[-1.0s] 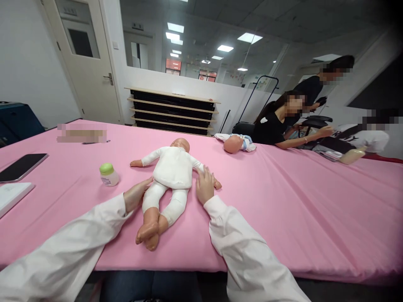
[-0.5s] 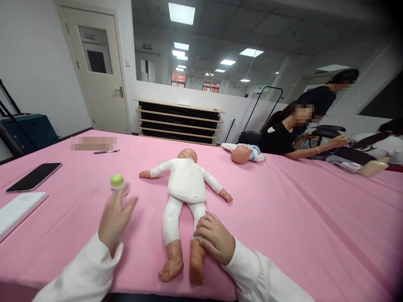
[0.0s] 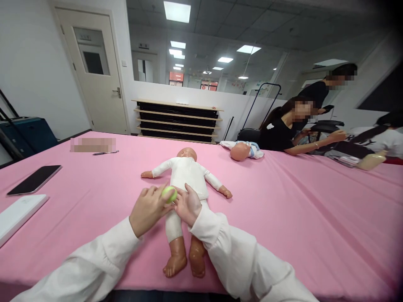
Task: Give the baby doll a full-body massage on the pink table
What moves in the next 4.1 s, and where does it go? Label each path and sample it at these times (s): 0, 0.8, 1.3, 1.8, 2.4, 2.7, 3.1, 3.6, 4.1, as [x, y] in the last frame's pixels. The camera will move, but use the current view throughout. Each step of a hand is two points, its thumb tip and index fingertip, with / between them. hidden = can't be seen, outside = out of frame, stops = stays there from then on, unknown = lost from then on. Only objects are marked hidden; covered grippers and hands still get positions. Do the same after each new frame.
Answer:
small jar with green lid: [169, 197] [122, 186] stops
left hand: [168, 200]/[169, 188] [129, 182]/[115, 170] [185, 217]/[188, 189] [217, 186]/[213, 163] [191, 169]/[192, 162] [185, 169]/[174, 163] [186, 174]/[193, 167] [182, 167]/[176, 160] [185, 172]/[181, 163]
right hand: [184, 183]/[170, 186] [204, 191]/[201, 185] [207, 186]/[194, 182] [204, 176]/[185, 166] [191, 169]/[192, 160] [192, 170]/[202, 168] [186, 174]/[184, 164] [191, 168]/[195, 163] [190, 172]/[194, 164]

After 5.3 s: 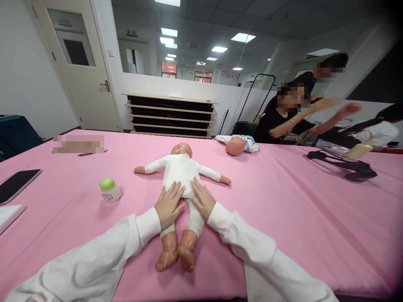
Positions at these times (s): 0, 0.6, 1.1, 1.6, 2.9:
left hand: [182, 200]/[182, 184] [179, 205]/[182, 187] [172, 253]/[182, 244] [178, 232]/[186, 231] [153, 167]/[150, 163]
right hand: [189, 200]/[189, 184] [193, 220]/[178, 206] [177, 189]/[173, 178] [177, 190]/[172, 179] [207, 175]/[208, 171]

